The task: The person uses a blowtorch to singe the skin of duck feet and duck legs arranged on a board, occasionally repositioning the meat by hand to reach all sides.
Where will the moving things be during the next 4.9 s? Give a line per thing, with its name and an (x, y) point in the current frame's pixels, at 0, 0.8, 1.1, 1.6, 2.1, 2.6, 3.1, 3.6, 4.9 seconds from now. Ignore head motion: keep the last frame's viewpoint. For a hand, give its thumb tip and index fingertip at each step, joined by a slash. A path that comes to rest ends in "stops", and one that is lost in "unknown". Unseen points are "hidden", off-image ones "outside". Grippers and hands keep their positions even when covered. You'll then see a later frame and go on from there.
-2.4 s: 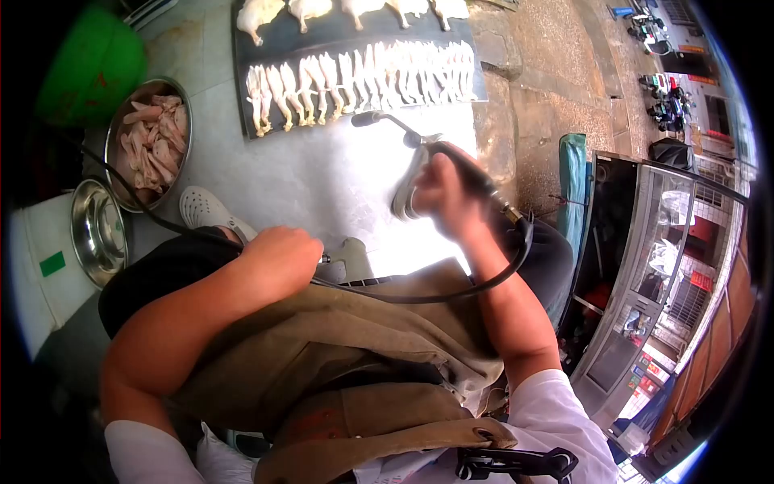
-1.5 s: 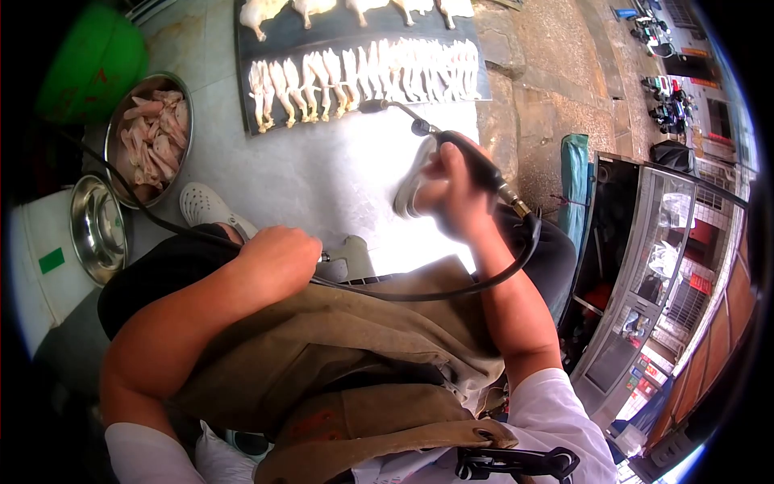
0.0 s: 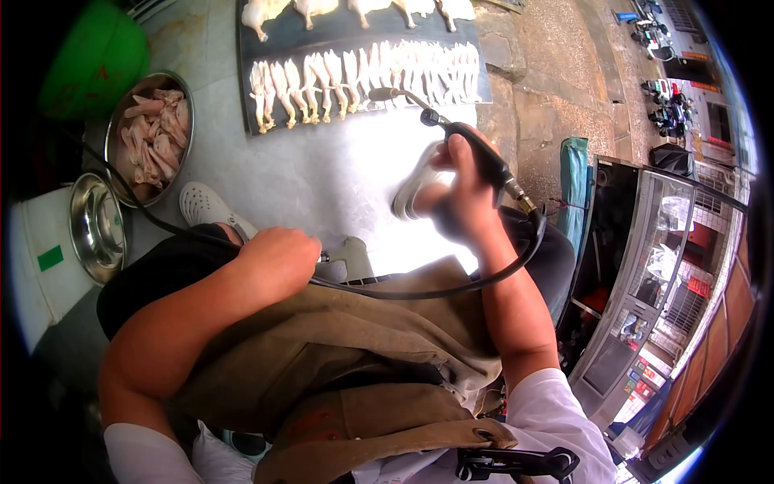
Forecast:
black-handled gas blowtorch: (467, 137) (483, 156) (479, 156) (479, 157) (483, 148) (483, 145) (480, 145) (483, 144) (521, 114)
small lighter: (323, 258) (336, 260) (337, 258) (336, 259) (335, 257) (334, 257) (333, 257) (332, 257) (363, 251)
right hand: (450, 143)/(450, 130) (464, 159)/(462, 148) (463, 158)/(458, 150) (466, 157)/(459, 150) (468, 152)/(463, 143) (468, 148)/(464, 140) (463, 149)/(459, 141) (470, 146)/(464, 139) (507, 113)/(496, 116)

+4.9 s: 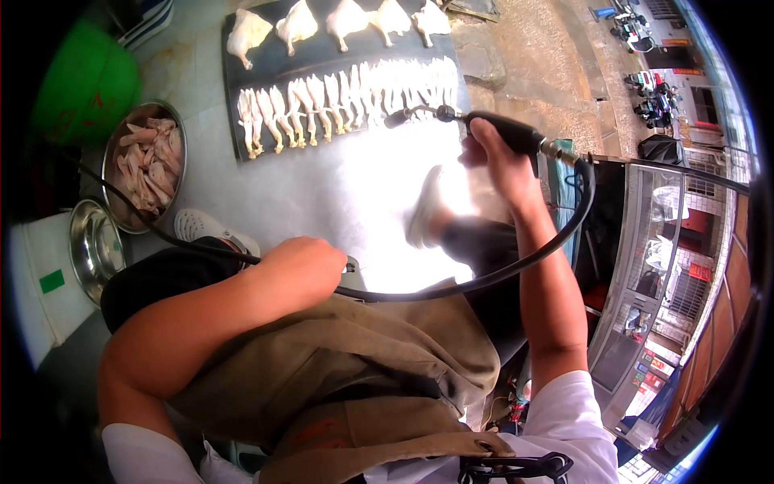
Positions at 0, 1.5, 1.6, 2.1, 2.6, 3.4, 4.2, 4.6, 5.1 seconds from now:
black-handled gas blowtorch: (490, 123) (459, 76) (460, 75) (463, 77) (463, 79) (478, 109) (472, 104) (472, 100) (470, 97)
small lighter: (350, 266) (368, 251) (367, 250) (365, 253) (364, 255) (359, 261) stops
left hand: (323, 275)/(324, 278) (342, 254)/(344, 252) (342, 252)/(344, 252) (339, 256)/(340, 258) (337, 259)/(336, 263) (330, 268)/(332, 265) (337, 267)/(333, 267) (336, 271)/(332, 268) (327, 270)/(329, 266)
right hand: (475, 124)/(466, 128) (444, 72)/(439, 90) (445, 71)/(438, 88) (447, 73)/(439, 88) (448, 77)/(441, 90) (465, 109)/(457, 110) (458, 106)/(454, 106) (460, 101)/(455, 99) (458, 101)/(452, 99)

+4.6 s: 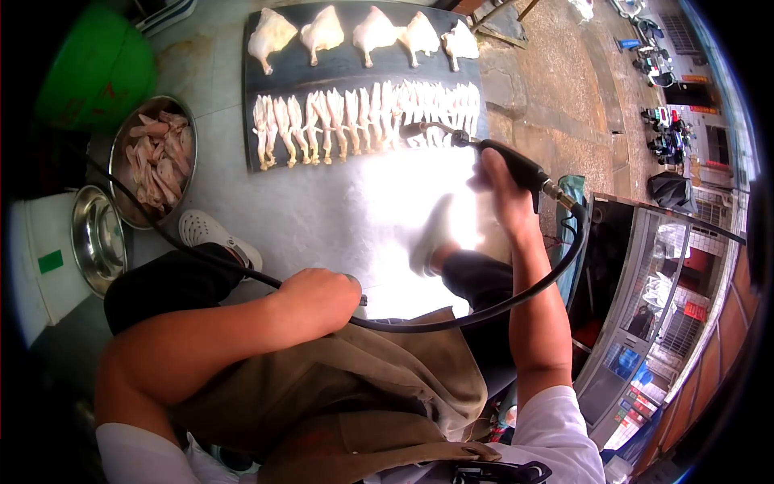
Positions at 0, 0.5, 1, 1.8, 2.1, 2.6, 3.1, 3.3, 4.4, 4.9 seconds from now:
black-handled gas blowtorch: (498, 152) (497, 150) (497, 148) (491, 179) (516, 188) (496, 168) (510, 185) (509, 185) (496, 168) (498, 162)
small lighter: (363, 300) (360, 299) (359, 300) (353, 309) (351, 313) (359, 304) stops
left hand: (341, 309)/(337, 306) (332, 308)/(334, 304) (331, 307)/(333, 304) (332, 316)/(328, 315) (327, 316)/(327, 315) (336, 305)/(334, 305) (344, 315)/(337, 311) (346, 313)/(337, 312) (338, 308)/(338, 307) (336, 308)/(335, 309)
right hand: (486, 154)/(481, 148) (484, 153)/(477, 147) (484, 153)/(479, 145) (475, 181)/(470, 168) (502, 193)/(506, 174) (486, 170)/(482, 161) (496, 179)/(493, 173) (496, 180)/(492, 175) (483, 169)/(480, 159) (486, 165)/(481, 156)

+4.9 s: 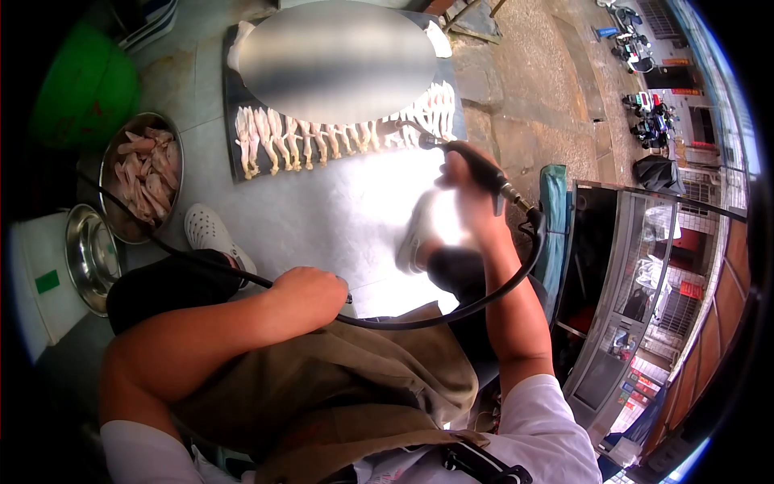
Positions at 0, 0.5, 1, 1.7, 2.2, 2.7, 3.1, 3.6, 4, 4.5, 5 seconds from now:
black-handled gas blowtorch: (466, 154) (467, 162) (456, 125) (412, 102) (430, 103) (422, 103) (426, 106) (437, 119) (448, 131) (469, 150) (468, 145)
left hand: (323, 304)/(322, 305) (327, 302)/(326, 303) (331, 301)/(333, 304) (334, 314)/(333, 316) (336, 311)/(335, 314) (333, 312)/(334, 313) (333, 312)/(334, 313) (334, 313)/(334, 314) (335, 312)/(332, 316) (334, 304)/(332, 303) (342, 297)/(339, 301)
right hand: (454, 157)/(450, 149) (452, 163)/(449, 163) (441, 130)/(440, 127) (400, 109)/(402, 114) (415, 109)/(416, 110) (408, 110)/(409, 108) (414, 112)/(416, 108) (421, 125)/(425, 118) (428, 139)/(426, 128) (452, 146)/(451, 145) (455, 150)/(457, 137)

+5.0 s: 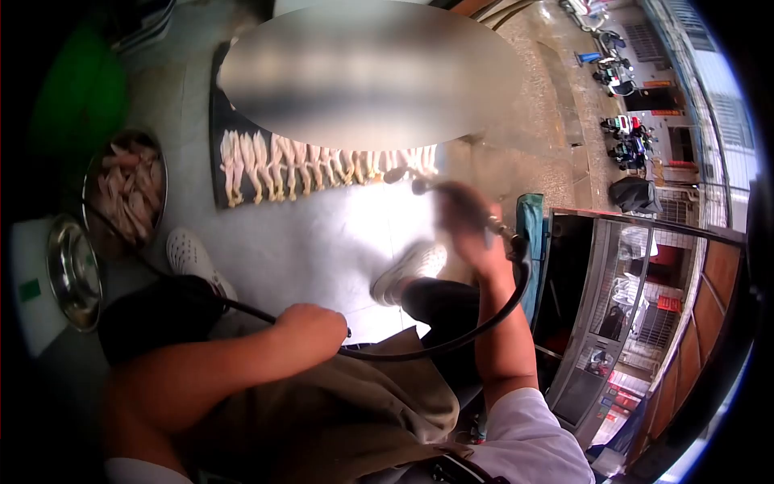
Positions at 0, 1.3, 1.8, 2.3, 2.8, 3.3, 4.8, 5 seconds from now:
black-handled gas blowtorch: (455, 194) (452, 195) (560, 247) (558, 246) (503, 255) (406, 277) (418, 268) (460, 250)
small lighter: (348, 332) (348, 333) (349, 217) (360, 232) (371, 247) (369, 355) (363, 348) (364, 346)
pale duck foot: hidden (363, 146) (363, 146) (383, 148) (368, 148) stops
left hand: (329, 336)/(325, 339) (325, 338)/(322, 341) (344, 228)/(337, 237) (380, 153)/(375, 153) (378, 255)/(356, 253) (358, 360)/(348, 356) (345, 345)/(340, 346) (344, 343)/(339, 345)
right hand: (442, 200)/(444, 185) (441, 199)/(441, 188) (557, 247)/(565, 235) (562, 246)/(565, 242) (492, 261)/(503, 238) (414, 285)/(410, 251) (421, 277)/(414, 256) (448, 255)/(451, 233)

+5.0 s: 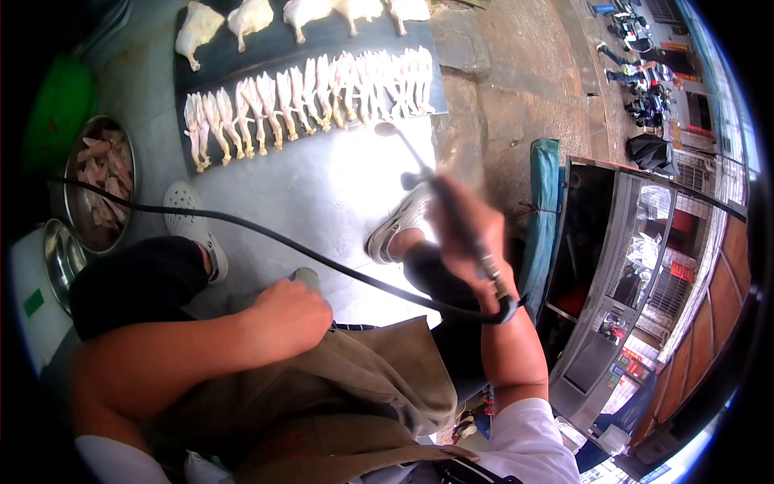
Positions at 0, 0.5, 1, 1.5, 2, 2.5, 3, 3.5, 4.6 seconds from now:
black-handled gas blowtorch: (447, 203) (486, 165) (471, 150) (462, 131) (458, 109) (441, 99) (434, 105) (410, 89) (412, 95)
right hand: (431, 210)/(434, 180) (473, 171)/(472, 156) (457, 157)/(457, 142) (444, 137)/(445, 122) (443, 114)/(442, 103) (424, 103)/(427, 93) (417, 114)/(424, 100) (392, 91)/(395, 95) (392, 100)/(396, 99)

